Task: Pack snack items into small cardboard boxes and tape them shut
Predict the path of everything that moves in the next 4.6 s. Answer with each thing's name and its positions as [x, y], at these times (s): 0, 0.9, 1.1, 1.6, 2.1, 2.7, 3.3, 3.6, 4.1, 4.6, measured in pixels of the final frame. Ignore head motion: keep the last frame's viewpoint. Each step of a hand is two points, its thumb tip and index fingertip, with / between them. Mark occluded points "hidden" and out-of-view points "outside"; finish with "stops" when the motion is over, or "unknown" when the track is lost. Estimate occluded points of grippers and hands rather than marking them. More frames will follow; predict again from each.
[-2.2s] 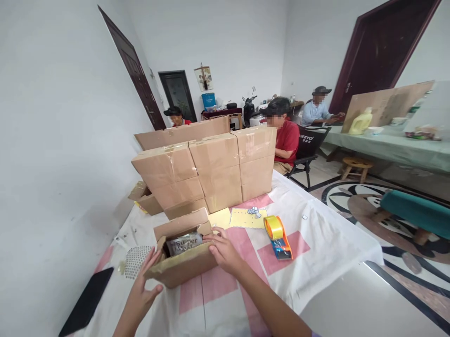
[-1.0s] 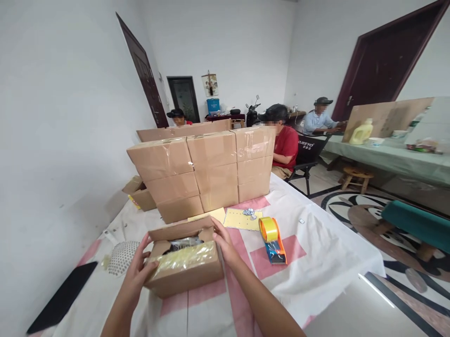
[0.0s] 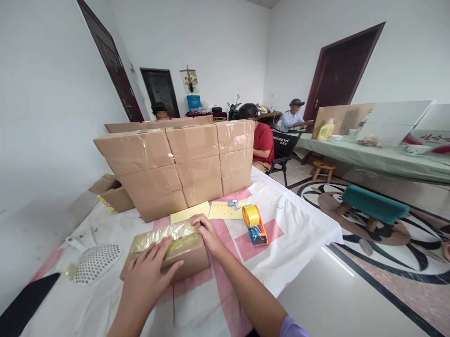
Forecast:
small cardboard box with yellowish tape on its flaps: [169, 253] [167, 254] [168, 255] [168, 254] [168, 254] [166, 258] [161, 265] stops
orange and blue tape dispenser with yellow tape roll: [254, 225] [254, 225] [254, 225] [254, 225] [254, 225] [252, 227] [238, 250] [230, 256] [233, 251] hidden
left hand: [178, 259]/[171, 238] [179, 261]/[172, 241] [180, 261]/[174, 240] [182, 259]/[178, 239] [190, 253]/[184, 235] [191, 249]/[185, 233] [217, 252]/[218, 256] [228, 264]/[231, 276] [229, 278]/[232, 295] [230, 285]/[229, 310]
right hand: [197, 231]/[194, 227] [197, 231]/[195, 227] [197, 231]/[195, 227] [197, 231]/[195, 226] [197, 224]/[195, 219] [246, 220]/[247, 218] [234, 238]/[233, 236] [239, 240]/[231, 246] [244, 237]/[239, 249] unknown

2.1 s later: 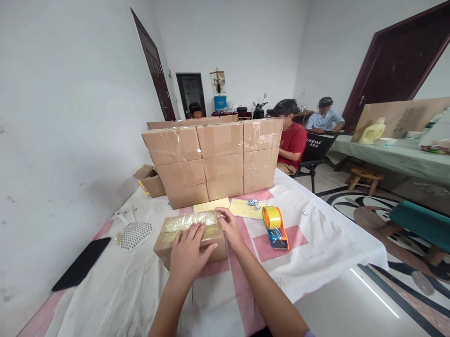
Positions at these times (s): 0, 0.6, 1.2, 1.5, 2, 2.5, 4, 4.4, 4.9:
small cardboard box with yellowish tape on its flaps: [192, 239] [190, 242] [187, 247] [187, 247] [187, 247] [187, 247] [189, 245] [194, 240] [198, 238]
orange and blue tape dispenser with yellow tape roll: [275, 227] [273, 229] [258, 248] [249, 253] [253, 247] hidden [258, 235] stops
strip of clear tape: hidden hidden hidden hidden [246, 278] [247, 284] [164, 234] [162, 230] [169, 225]
left hand: [211, 242]/[206, 225] [212, 238]/[208, 223] [237, 245]/[237, 249] [247, 259]/[249, 271] [249, 271]/[250, 289] [248, 279]/[246, 303] [164, 246]/[166, 231] [158, 237]/[153, 224] [162, 236]/[161, 224]
right hand: [219, 217]/[216, 211] [267, 220]/[267, 219] [254, 235]/[253, 234] [259, 237]/[250, 242] [266, 235]/[259, 247] unknown

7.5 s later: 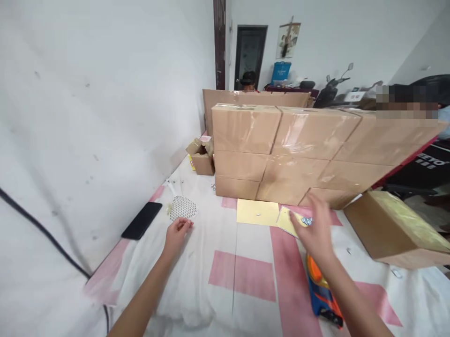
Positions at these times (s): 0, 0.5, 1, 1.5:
left hand: [193, 220]/[190, 223] [186, 222]/[185, 226] [184, 219]/[184, 219] [186, 155]/[186, 157]
right hand: [290, 212]/[303, 194] [211, 225]/[209, 220] [212, 225]/[210, 220] [196, 176]/[206, 166]

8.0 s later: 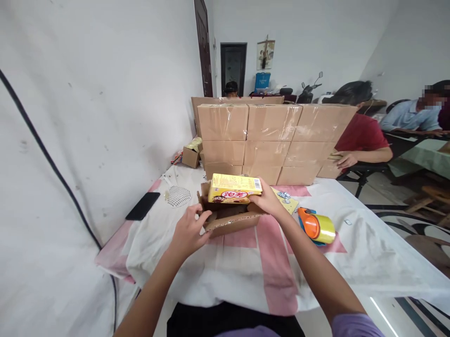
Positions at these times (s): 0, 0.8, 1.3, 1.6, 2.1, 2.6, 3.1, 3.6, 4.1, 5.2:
orange and blue tape dispenser with yellow tape roll: [316, 227] [316, 227] [316, 227] [316, 227] [316, 227] [316, 227] [316, 227] [316, 227] [316, 227] [289, 216]
small cardboard box with printed text on its flap: [229, 215] [227, 210] [229, 209] [230, 208] [230, 206] [232, 205] [233, 205] [231, 206] [232, 207] [227, 205]
yellow snack carton: [234, 189] [224, 206] [226, 203] [229, 206] [231, 199] [231, 199] hidden hidden hidden hidden
left hand: [208, 226]/[211, 213] [203, 227]/[205, 219] [204, 223]/[205, 216] [203, 224]/[205, 217] [212, 220]/[201, 199] [207, 198]/[201, 184] [232, 211]/[233, 197] [233, 212]/[235, 197] [239, 210]/[236, 194] [285, 224]/[282, 208]
right hand: [251, 198]/[249, 186] [241, 198]/[234, 196] [249, 199]/[243, 196] [248, 200]/[251, 204] [255, 195]/[248, 183] [260, 188]/[260, 177] [259, 196]/[248, 196] [258, 194]/[247, 196] [317, 237]/[336, 232] [300, 215]/[297, 215]

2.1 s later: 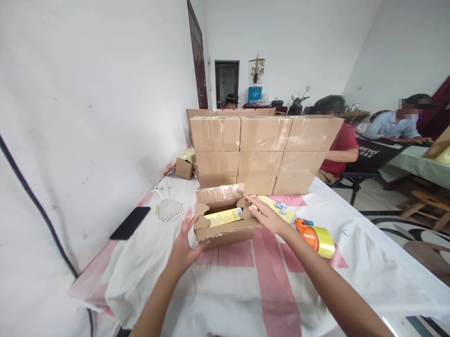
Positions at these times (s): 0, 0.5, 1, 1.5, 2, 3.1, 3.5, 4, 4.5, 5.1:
orange and blue tape dispenser with yellow tape roll: [316, 240] [316, 240] [316, 240] [316, 240] [316, 240] [286, 228] [295, 235] [297, 235] [299, 233] [299, 237]
left hand: [204, 238]/[192, 214] [199, 212]/[193, 197] [226, 225]/[227, 210] [228, 226]/[229, 210] [233, 225]/[230, 207] [282, 237]/[278, 220] [295, 246]/[290, 244] [303, 256]/[299, 264] [292, 264]/[289, 273] [292, 260]/[285, 271]
right hand: [249, 208]/[242, 195] [255, 199]/[254, 188] [253, 208]/[243, 209] [253, 207]/[241, 209] [316, 252]/[334, 246] [297, 228]/[294, 228] [316, 227]/[302, 225] [317, 226]/[304, 229] [321, 224]/[312, 229] [325, 227]/[313, 228]

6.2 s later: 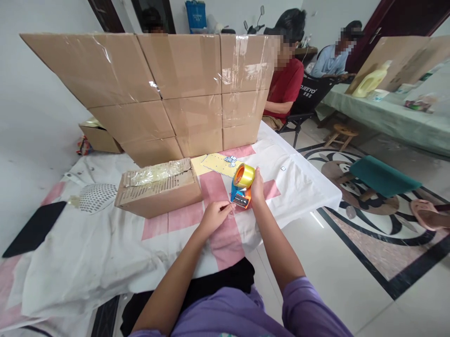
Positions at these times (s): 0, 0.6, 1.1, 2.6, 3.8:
orange and blue tape dispenser with yellow tape roll: [243, 186] [241, 186] [239, 187] [252, 185] [245, 178]
strip of clear tape: [234, 206] [235, 207] [233, 207] [204, 201] [160, 172]
left hand: [234, 204]/[230, 216] [238, 206]/[233, 211] [237, 206]/[231, 213] [210, 198]/[201, 191] [147, 186]/[139, 179]
right hand: [258, 166]/[247, 171] [255, 167]/[245, 171] [253, 168]/[243, 172] [257, 169]/[258, 176] [169, 155]/[175, 162]

